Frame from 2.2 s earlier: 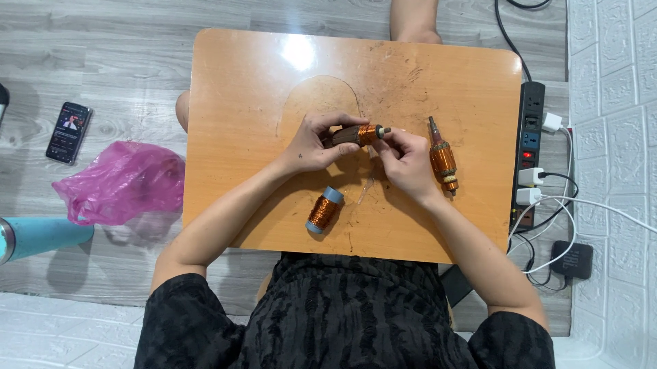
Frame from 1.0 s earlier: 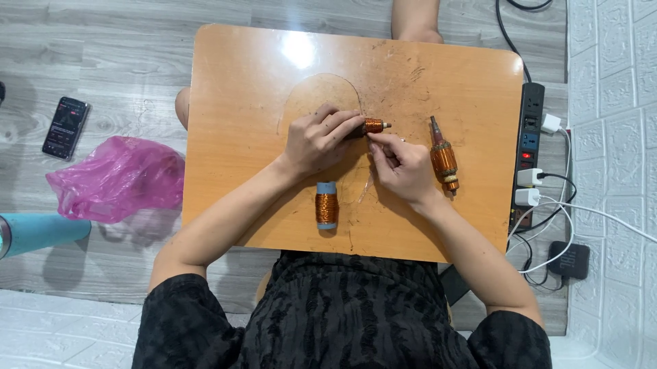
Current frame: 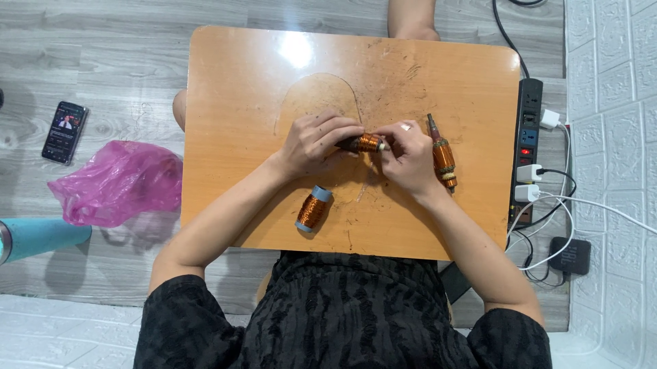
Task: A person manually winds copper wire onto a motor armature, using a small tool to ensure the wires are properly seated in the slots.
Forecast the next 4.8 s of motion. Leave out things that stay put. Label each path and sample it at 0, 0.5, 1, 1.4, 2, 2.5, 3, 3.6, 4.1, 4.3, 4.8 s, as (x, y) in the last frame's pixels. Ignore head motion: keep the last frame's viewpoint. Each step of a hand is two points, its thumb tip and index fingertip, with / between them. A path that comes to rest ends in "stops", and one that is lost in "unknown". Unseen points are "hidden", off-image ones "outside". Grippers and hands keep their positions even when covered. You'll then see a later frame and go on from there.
copper-wound motor armature: (355, 141) (355, 141) (354, 132) (357, 127) (352, 123) (351, 128) (355, 145) (356, 134) (350, 119) (350, 118) (355, 130)
blue spool of copper wire: (313, 209) (313, 209) (313, 209) (313, 209) (313, 209) (313, 209) (349, 197) stops
left hand: (359, 147)/(363, 128) (353, 146)/(365, 141) (344, 139)/(359, 131) (348, 126)/(351, 123) (350, 127)/(344, 114) (355, 135)/(347, 116) (349, 146)/(358, 140) (351, 134)/(357, 135) (345, 118)/(348, 112) (350, 119)/(345, 108) (355, 134)/(352, 117)
right hand: (379, 134)/(373, 136) (377, 135)/(375, 139) (375, 139)/(368, 135) (369, 147)/(360, 137) (366, 146)/(356, 141) (369, 144)/(360, 142) (371, 134)/(375, 138) (371, 139)/(370, 144) (365, 147)/(358, 146) stops

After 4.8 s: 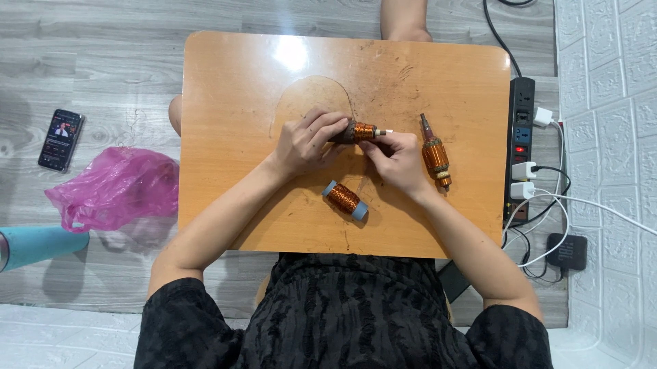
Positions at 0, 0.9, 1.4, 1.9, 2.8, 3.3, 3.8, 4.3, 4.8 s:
copper-wound motor armature: (351, 131) (351, 141) (347, 120) (350, 134) (353, 129) (347, 121) (345, 117) (347, 119) (354, 138)
blue spool of copper wire: (345, 200) (345, 200) (345, 200) (345, 200) (345, 200) (345, 200) (362, 211) (379, 222) (379, 222)
left hand: (351, 135)/(348, 118) (348, 144)/(354, 143) (341, 118)/(345, 116) (353, 136)/(349, 122) (348, 139)/(354, 131) (344, 120)/(344, 114) (337, 116)/(341, 115) (346, 116)/(344, 110) (351, 139)/(354, 130)
right hand: (362, 145)/(355, 145) (371, 139)/(367, 139) (360, 148)/(358, 149) (361, 145)/(355, 144) (364, 145)/(364, 148) (362, 148)/(359, 152) (360, 155)/(358, 160) (359, 152)/(356, 157) (363, 141)/(357, 141)

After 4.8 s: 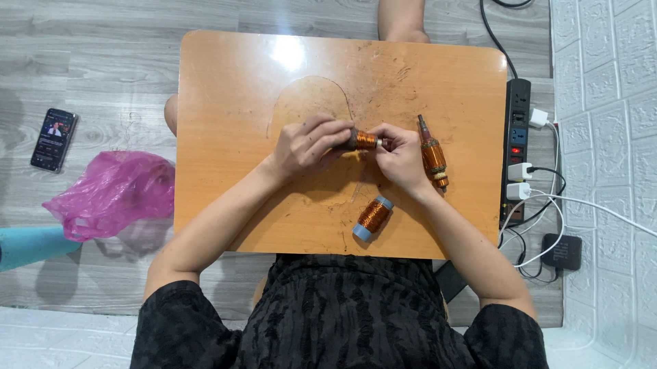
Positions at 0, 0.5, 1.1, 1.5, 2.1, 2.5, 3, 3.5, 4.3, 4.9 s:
copper-wound motor armature: (350, 138) (348, 142) (348, 128) (344, 122) (351, 131) (349, 148) (346, 143) (348, 130) (347, 132) (348, 146)
blue spool of copper wire: (373, 218) (373, 218) (373, 218) (373, 218) (373, 218) (376, 215) (364, 226) (330, 231) stops
left hand: (346, 139)/(349, 130) (346, 144)/(352, 147) (335, 129)/(347, 128) (336, 120)/(340, 117) (347, 133)/(347, 124) (345, 150)/(349, 150) (342, 143)/(348, 146) (340, 141)/(346, 133) (345, 132)/(344, 126) (344, 152)/(350, 151)
right hand: (359, 141)/(352, 141) (366, 132)/(366, 136) (361, 146)/(360, 151) (357, 150)/(354, 154) (361, 144)/(355, 148) (367, 129)/(365, 131) (364, 137)/(364, 140) (355, 151)/(355, 155) (361, 149)/(357, 151) (365, 138)/(365, 141)

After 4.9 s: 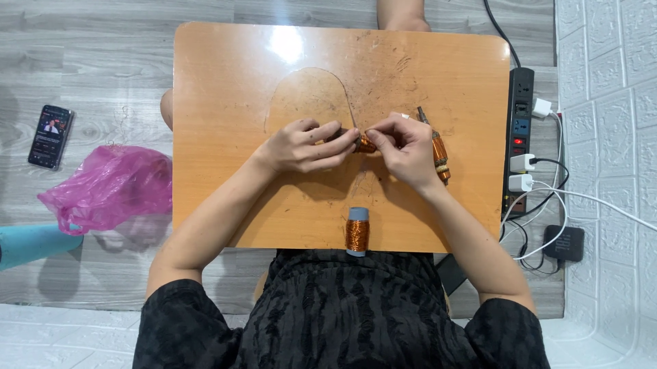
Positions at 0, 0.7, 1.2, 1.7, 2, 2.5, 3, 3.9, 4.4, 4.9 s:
copper-wound motor armature: (349, 139) (347, 117) (346, 117) (346, 117) (347, 119) (347, 118) (349, 119) (348, 119) (350, 126) (346, 145)
left hand: (345, 145)/(351, 144) (338, 118)/(343, 118) (336, 118)/(345, 118) (335, 114)/(342, 118) (336, 116)/(345, 120) (333, 114)/(342, 120) (336, 116)/(343, 120) (337, 114)/(343, 116) (341, 121)/(347, 114) (335, 130)/(351, 139)
right hand: (367, 131)/(367, 134) (355, 148)/(352, 153) (354, 151)/(354, 159) (353, 151)/(353, 160) (352, 154)/(352, 162) (352, 153)/(351, 160) (352, 152)/(351, 158) (354, 149)/(352, 155) (359, 141)/(354, 145) (363, 131)/(361, 133)

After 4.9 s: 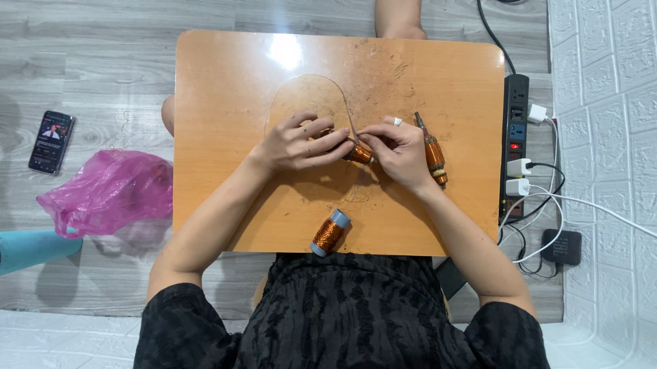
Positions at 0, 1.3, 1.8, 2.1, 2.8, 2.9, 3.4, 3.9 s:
copper-wound motor armature: (345, 148) (345, 122) (343, 119) (343, 117) (344, 120) (343, 123) (347, 144) (346, 147)
left hand: (335, 134)/(350, 142) (333, 124)/(341, 118) (330, 121)/(340, 110) (330, 119)/(340, 106) (340, 124)/(343, 106) (342, 126)/(344, 107) (337, 142)/(350, 136) (335, 139)/(349, 149)
right hand: (362, 134)/(360, 136) (357, 150)/(353, 149) (357, 149)/(353, 149) (358, 149)/(354, 148) (351, 150)/(347, 151) (355, 149)/(348, 150) (359, 138)/(354, 137) (362, 138)/(361, 140)

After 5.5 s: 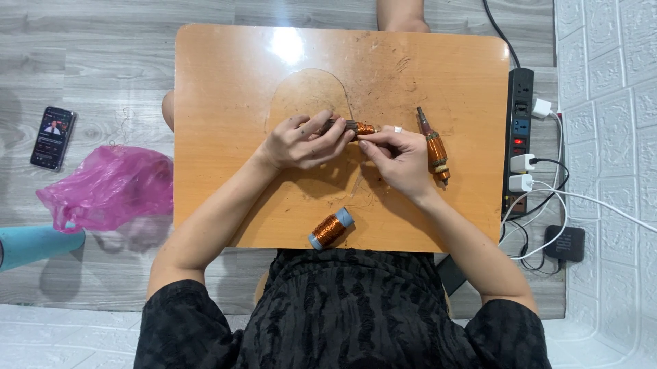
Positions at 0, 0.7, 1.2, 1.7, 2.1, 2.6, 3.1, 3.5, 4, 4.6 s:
copper-wound motor armature: (346, 127) (347, 120) (345, 118) (345, 123) (351, 142) (348, 136) (347, 125) (345, 122) stops
left hand: (335, 122)/(344, 132) (339, 119)/(344, 114) (337, 115)/(344, 104) (340, 121)/(343, 106) (337, 137)/(349, 137) (345, 137)/(345, 143) (336, 123)/(344, 128) (337, 120)/(341, 119) (324, 114)/(339, 106) (335, 118)/(343, 106)
right hand: (360, 144)/(357, 141) (360, 143)/(357, 141) (360, 142)/(356, 140) (360, 141)/(356, 139) (362, 129)/(361, 127) (367, 131)/(366, 133) (360, 140)/(357, 139) (353, 146)/(350, 144) (352, 146)/(348, 144) (356, 141)/(352, 138)

